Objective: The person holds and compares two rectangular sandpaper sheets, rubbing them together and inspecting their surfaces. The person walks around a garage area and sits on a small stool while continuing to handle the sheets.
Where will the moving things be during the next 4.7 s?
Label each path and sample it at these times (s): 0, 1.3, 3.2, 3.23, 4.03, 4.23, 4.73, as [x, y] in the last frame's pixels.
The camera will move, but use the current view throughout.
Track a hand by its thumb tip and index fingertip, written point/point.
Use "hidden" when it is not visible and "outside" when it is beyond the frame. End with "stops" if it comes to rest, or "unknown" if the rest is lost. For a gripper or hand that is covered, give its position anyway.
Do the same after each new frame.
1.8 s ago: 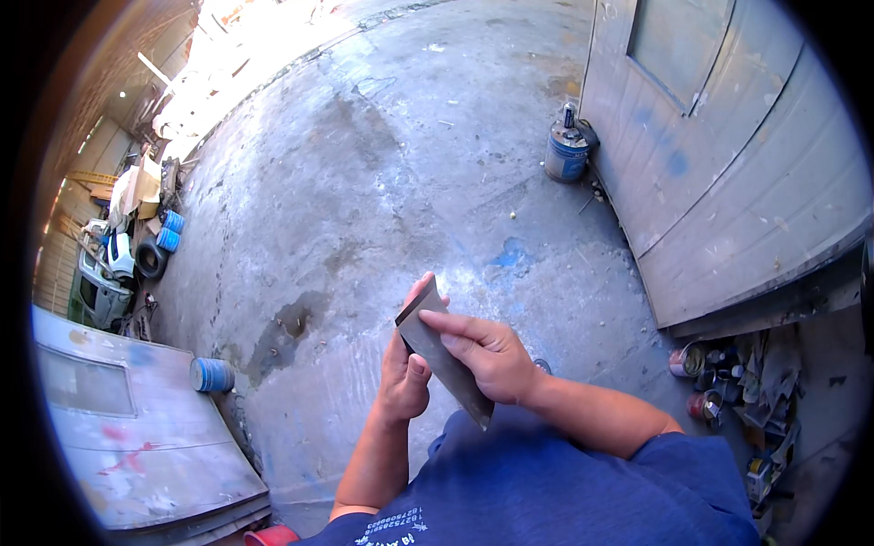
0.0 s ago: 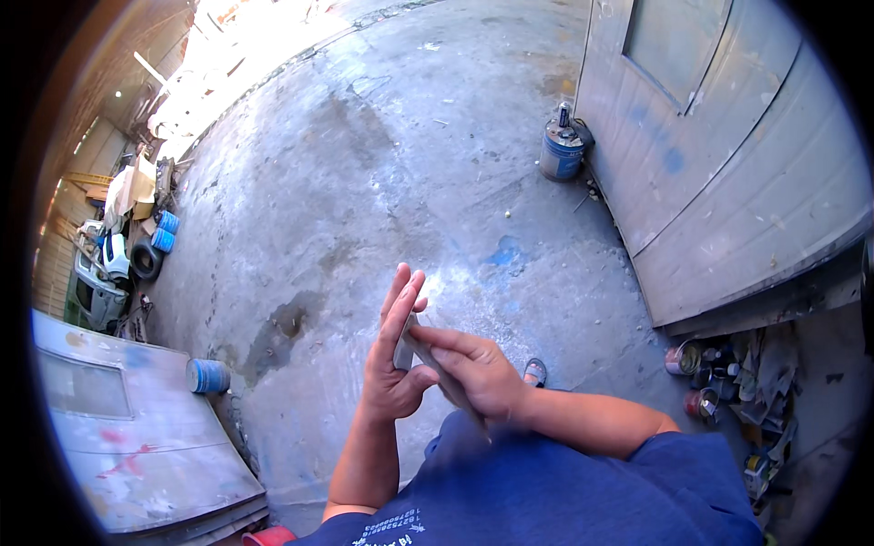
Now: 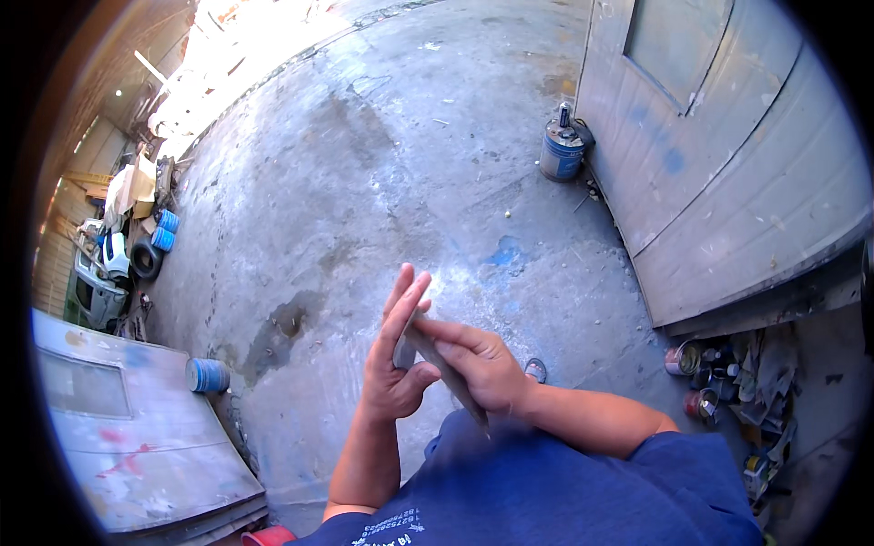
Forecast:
dark rectangular sandpaper sheet: [445, 371] [460, 328] [481, 332] [481, 332] [466, 348] [482, 353] [549, 341]
gray rectangular sandpaper sheet: [404, 349] [408, 325] [437, 373] [437, 373] [432, 381] [443, 378] [503, 357]
left hand: [441, 377]/[419, 288] [401, 314]/[403, 302] [443, 329]/[445, 329] [441, 328]/[443, 328] [452, 338]/[462, 335] [468, 340]/[473, 341] [543, 324]/[534, 330]
right hand: [441, 343]/[417, 320] [472, 315]/[470, 301] [480, 314]/[485, 318] [480, 313]/[484, 318] [499, 302]/[493, 315] [519, 305]/[518, 301] [557, 309]/[549, 287]

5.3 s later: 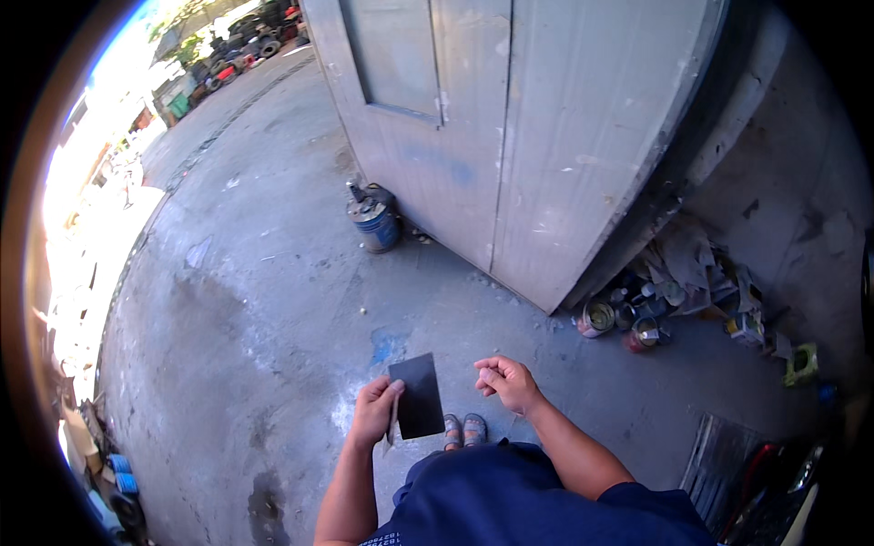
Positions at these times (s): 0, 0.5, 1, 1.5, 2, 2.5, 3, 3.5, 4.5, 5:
dark rectangular sandpaper sheet: [418, 396] [473, 368] [528, 377] [520, 358] [506, 358] [502, 360] [499, 358] stops
gray rectangular sandpaper sheet: [392, 419] [436, 388] [470, 356] [486, 345] [476, 349] [470, 348] [464, 343] [461, 336] [467, 343] [455, 337]
left hand: [402, 383]/[400, 399] [439, 346]/[451, 365] [467, 335]/[471, 328] [483, 328]/[485, 321] [476, 337]/[478, 325] [471, 336]/[473, 324] [464, 327]/[465, 314] stops
right hand: [477, 375]/[469, 370] [485, 369]/[491, 341] [552, 356]/[517, 347] [520, 358]/[522, 339] [497, 359]/[503, 329] [492, 364]/[503, 328] [488, 364]/[497, 330] [493, 361]/[500, 326] [492, 360]/[503, 321] [488, 366]/[499, 325]

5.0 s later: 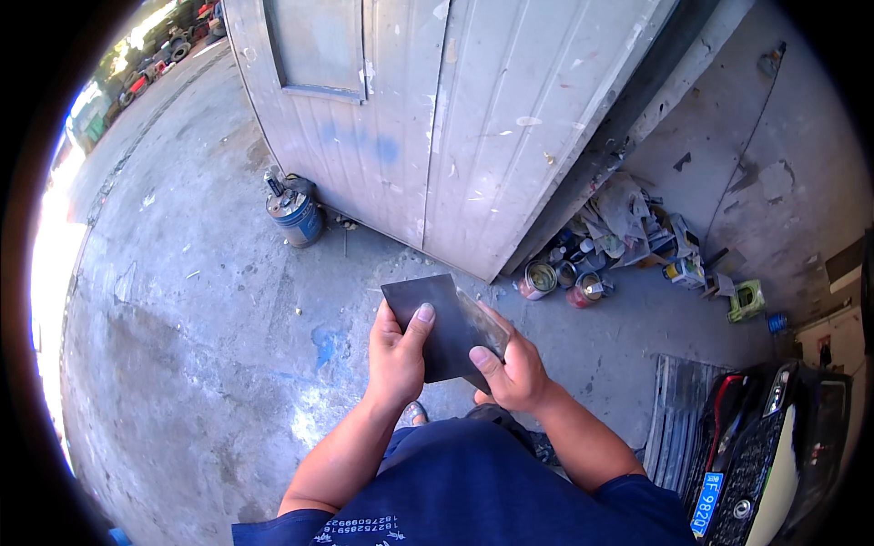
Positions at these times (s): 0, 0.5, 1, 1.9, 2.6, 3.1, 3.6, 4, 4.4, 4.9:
dark rectangular sandpaper sheet: [483, 336] [499, 354] [499, 341] [521, 314] [502, 356] [557, 343] [614, 318] [659, 313] [675, 289] [707, 314]
gray rectangular sandpaper sheet: [432, 326] [461, 342] [442, 326] [432, 336] [428, 378] [512, 360] [582, 305] [634, 292] [656, 264] [695, 297]
left hand: [434, 310]/[430, 295] [457, 327]/[455, 311] [451, 312]/[450, 297] [421, 308]/[429, 307] [455, 327]/[459, 328] [528, 324]/[520, 330] [602, 283]/[595, 278] [653, 285]/[647, 286] [675, 264]/[670, 267] [708, 303]/[702, 304]
right hand: [476, 352]/[479, 304] [485, 349]/[476, 312] [493, 346]/[486, 307] [527, 294]/[516, 275] [510, 350]/[510, 323] [564, 326]/[559, 317] [610, 300]/[609, 307] [667, 302]/[665, 310] [695, 323]/[693, 325] [706, 321]/[722, 312]

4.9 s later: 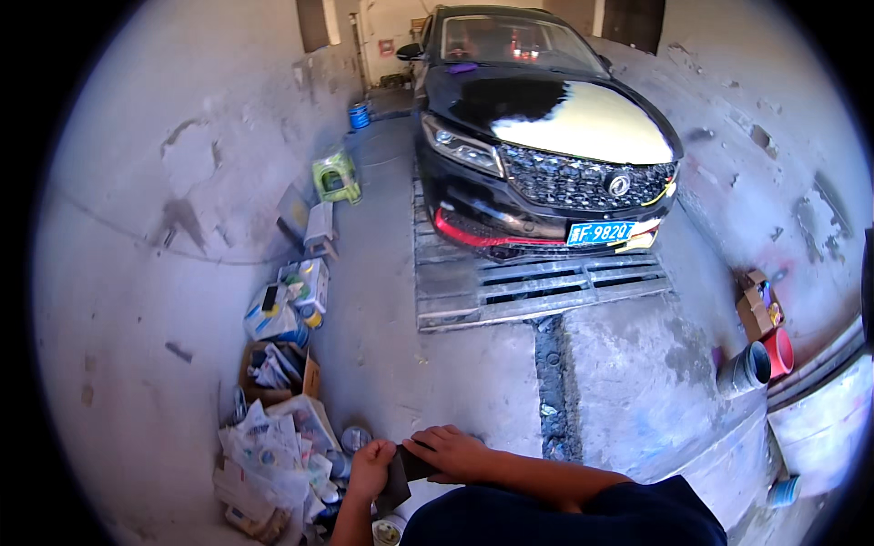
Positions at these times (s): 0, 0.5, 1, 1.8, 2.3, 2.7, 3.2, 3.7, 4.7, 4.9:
dark rectangular sandpaper sheet: [417, 463] [427, 361] [395, 301] [364, 225] [331, 193] [329, 177] [351, 162] [356, 153] [363, 162] [367, 171]
gray rectangular sandpaper sheet: [393, 485] [396, 415] [342, 339] [328, 245] [327, 206] [318, 192] [337, 168] [358, 149] [355, 156] [354, 166]
left hand: [391, 446]/[394, 451] [403, 376]/[401, 384] [335, 313]/[346, 329] [326, 232]/[328, 238] [327, 196]/[327, 203] [318, 182]/[319, 188] [337, 159]/[338, 165] [362, 141]/[361, 146] [361, 156]/[362, 159] [363, 166]/[363, 170]
right hand: [434, 478]/[407, 442] [441, 379]/[430, 340] [389, 306]/[397, 292] [364, 227]/[363, 223] [332, 195]/[336, 199] [327, 178]/[331, 182] [347, 163]/[350, 167] [356, 149]/[359, 154] [361, 160]/[360, 165] [364, 169]/[362, 175]

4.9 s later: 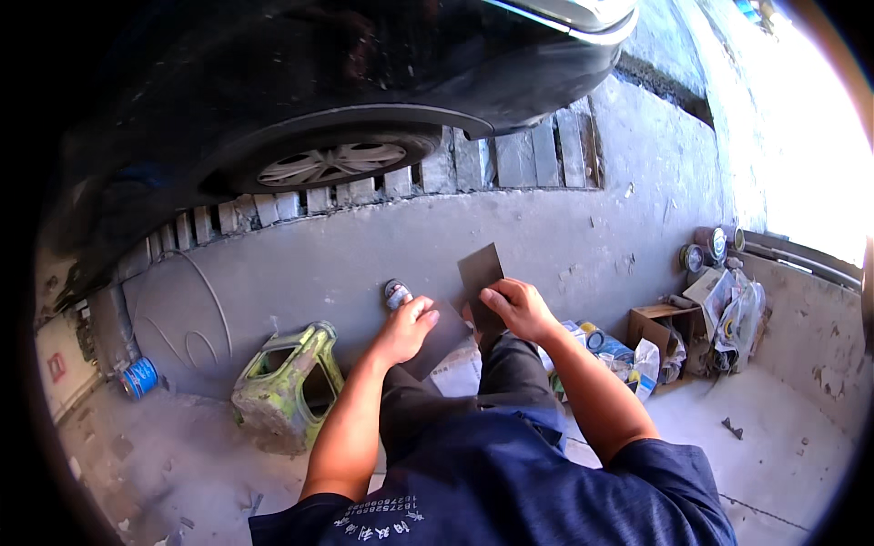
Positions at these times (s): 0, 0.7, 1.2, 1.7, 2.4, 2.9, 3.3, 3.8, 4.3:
dark rectangular sandpaper sheet: [482, 284] [458, 251] [445, 271] [473, 320] [441, 361] [441, 367] [446, 354] stops
gray rectangular sandpaper sheet: [436, 340] [438, 283] [436, 302] [421, 309] [424, 324] [419, 336] stops
left hand: [435, 311]/[433, 308] [438, 266]/[438, 269] [436, 288]/[435, 288] [411, 308]/[406, 292] [424, 336]/[414, 308] [418, 352]/[408, 332] [416, 345]/[408, 326] stops
right hand: [486, 295]/[490, 298] [458, 260]/[462, 259] [447, 290]/[452, 288] [475, 324]/[477, 312] [444, 353]/[434, 337] [444, 356]/[431, 345] [449, 344]/[437, 331] stops

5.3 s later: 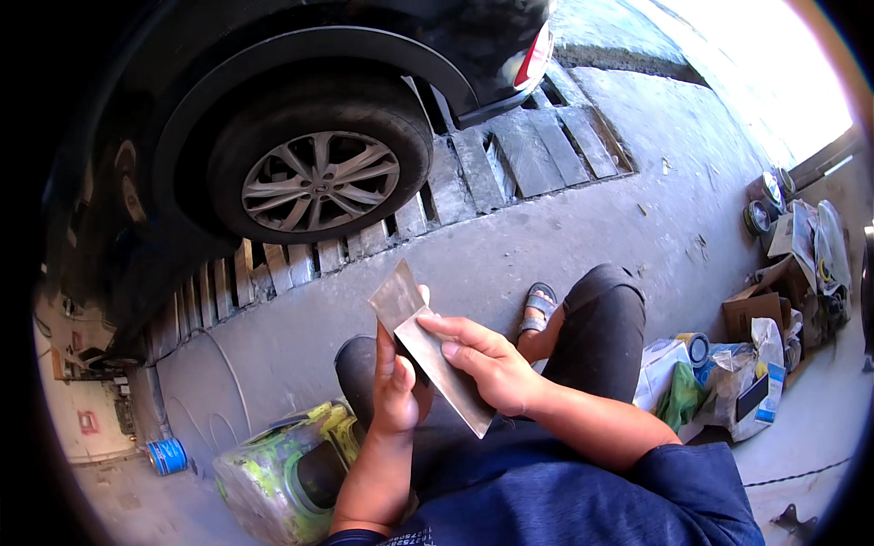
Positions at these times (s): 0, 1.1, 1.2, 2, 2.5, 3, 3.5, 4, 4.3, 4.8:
dark rectangular sandpaper sheet: [444, 371] [428, 369] [429, 382] [447, 315] [472, 310] [453, 342] [466, 316] [453, 319] [492, 308] [486, 244]
gray rectangular sandpaper sheet: [400, 304] [406, 284] [400, 292] [409, 314] [408, 321] [399, 345] [393, 327] [417, 361] [432, 345] [460, 296]
left hand: [399, 364]/[397, 293] [394, 367]/[408, 297] [393, 364]/[403, 300] [394, 339]/[409, 286] [397, 334]/[388, 298] [422, 343]/[424, 309] [392, 341]/[393, 308] [415, 345]/[425, 322] [451, 338]/[457, 333] [427, 262]/[439, 262]
right hand: [445, 348]/[418, 323] [429, 346]/[398, 316] [425, 358]/[397, 327] [453, 290]/[428, 265] [469, 317]/[489, 263] [454, 353]/[470, 309] [468, 324]/[484, 287] [460, 333]/[475, 295] [489, 312]/[510, 271] [495, 264]/[487, 226]

